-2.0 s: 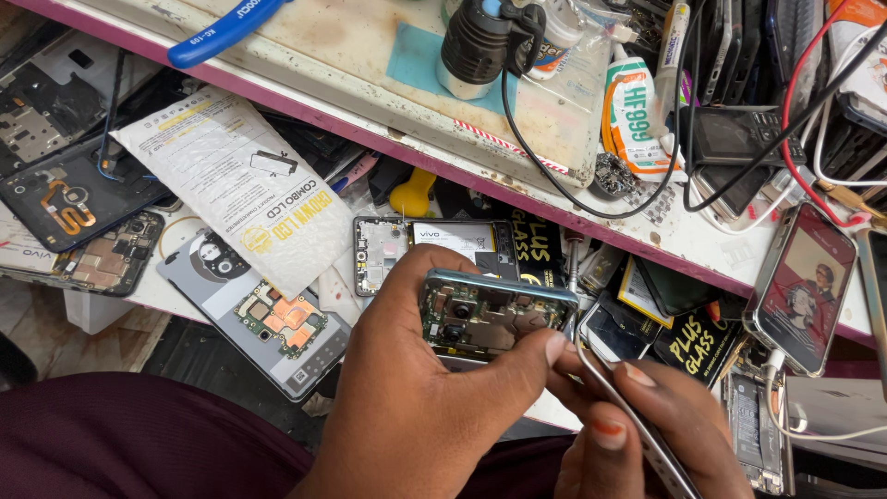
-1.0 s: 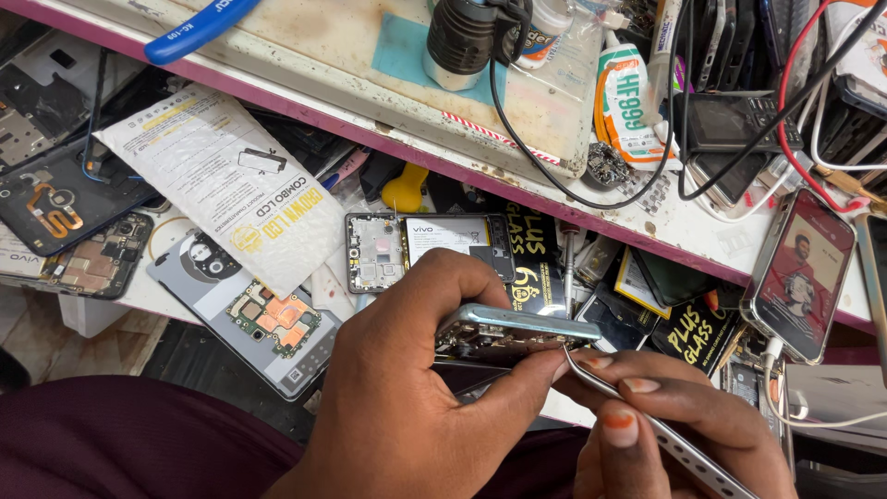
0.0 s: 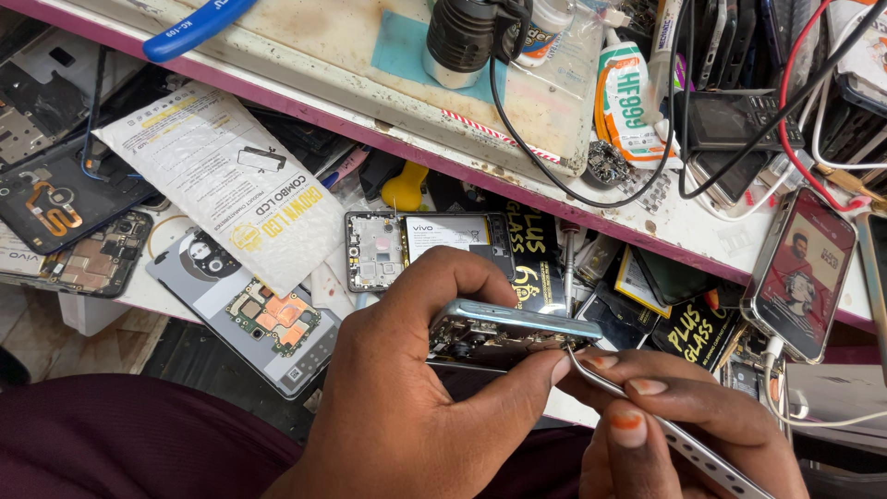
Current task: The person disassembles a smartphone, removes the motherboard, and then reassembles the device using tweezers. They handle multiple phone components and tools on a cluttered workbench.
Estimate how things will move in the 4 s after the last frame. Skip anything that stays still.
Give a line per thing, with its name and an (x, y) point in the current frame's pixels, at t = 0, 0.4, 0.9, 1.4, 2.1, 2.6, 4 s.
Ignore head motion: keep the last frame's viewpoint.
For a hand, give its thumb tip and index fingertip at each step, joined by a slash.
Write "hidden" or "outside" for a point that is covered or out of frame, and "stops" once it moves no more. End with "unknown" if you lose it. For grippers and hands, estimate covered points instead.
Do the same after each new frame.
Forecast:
opened light-blue vivo phone with motherboard: (513, 335) (515, 338) (557, 365) (568, 383) (567, 382) (569, 385) (556, 364)
left hand: (555, 367)/(517, 319) (557, 371)/(517, 326) (590, 387)/(547, 337) (588, 392)/(554, 352) (588, 392)/(551, 356) (585, 397)/(551, 365) (571, 374)/(537, 337)
right hand: (631, 403)/(654, 391) (655, 402)/(669, 376) (617, 376)/(628, 338) (615, 376)/(629, 353) (614, 374)/(628, 351) (615, 375)/(626, 357) (600, 367)/(613, 346)

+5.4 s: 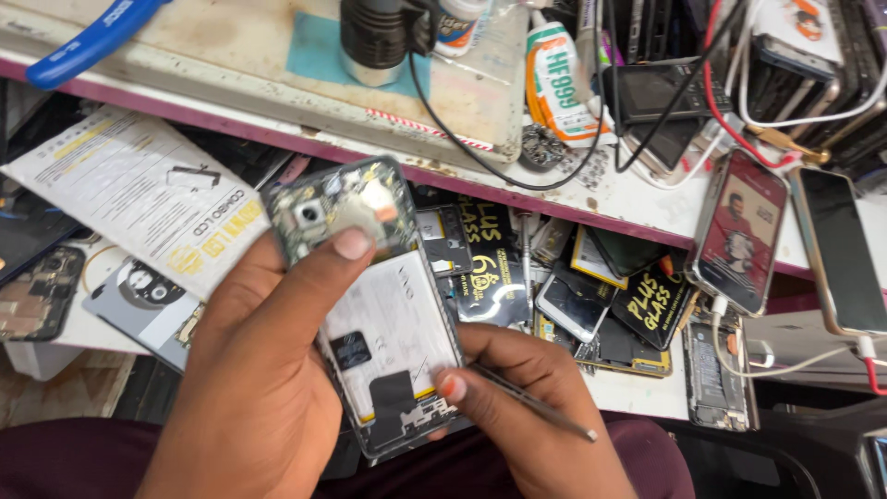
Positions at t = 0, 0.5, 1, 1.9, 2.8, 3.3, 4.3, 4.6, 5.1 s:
opened light-blue vivo phone with motherboard: (371, 308) (308, 243) (305, 234) (331, 227) (157, 166) outside outside outside outside
curved metal tweezers: (529, 401) (599, 287) (545, 302) (541, 375) stops
left hand: (344, 256)/(368, 217) (252, 236)/(311, 167) (261, 249)/(310, 162) (313, 241)/(323, 159) (74, 156)/(151, 77) outside outside outside outside
right hand: (446, 379)/(422, 359) (563, 312)/(562, 300) (556, 294)/(580, 262) (716, 242)/(707, 223) (467, 399)/(478, 369) (452, 457)/(492, 381) (449, 479)/(488, 388) (439, 495)/(474, 405) (488, 437)/(500, 382)

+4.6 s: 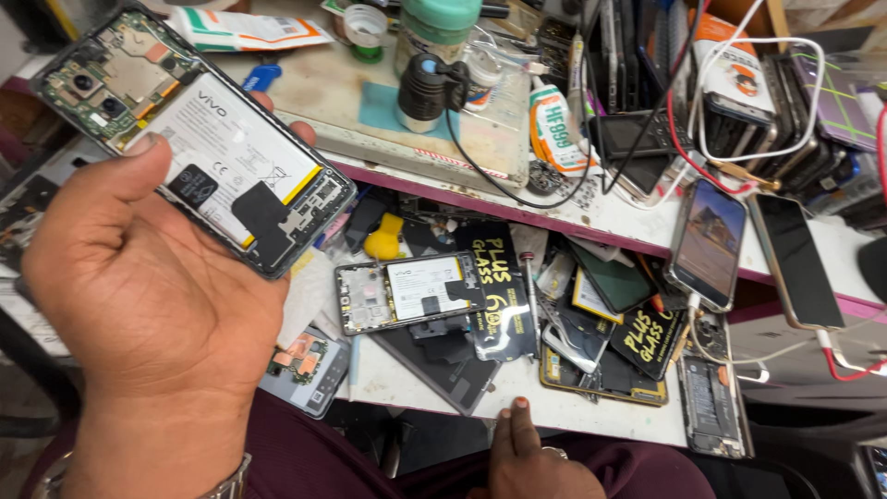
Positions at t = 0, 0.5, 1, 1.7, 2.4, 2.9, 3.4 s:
opened light-blue vivo phone with motherboard: (194, 139) (224, 134) (217, 133) (221, 146) (238, 154) (249, 158) (297, 183)
curved metal tweezers: (568, 351) (568, 351) (568, 351) (571, 349) (573, 348) (524, 333) (524, 333)
black Plus Glass 6D screen protector: (496, 290) (496, 290) (497, 273) (522, 279) (410, 267) stops
left hand: (131, 144)/(168, 66) (169, 139)/(214, 68) (174, 141)/(205, 66) (188, 147)/(215, 69) (199, 156)/(236, 99) (197, 176)/(239, 120) (344, 219)/(312, 144)
right hand: (478, 498)/(507, 414) (523, 434)/(531, 386) (545, 406)/(524, 332) (515, 389)/(568, 331) (564, 353)/(582, 335) (548, 382)/(556, 384) (628, 375)/(637, 368)

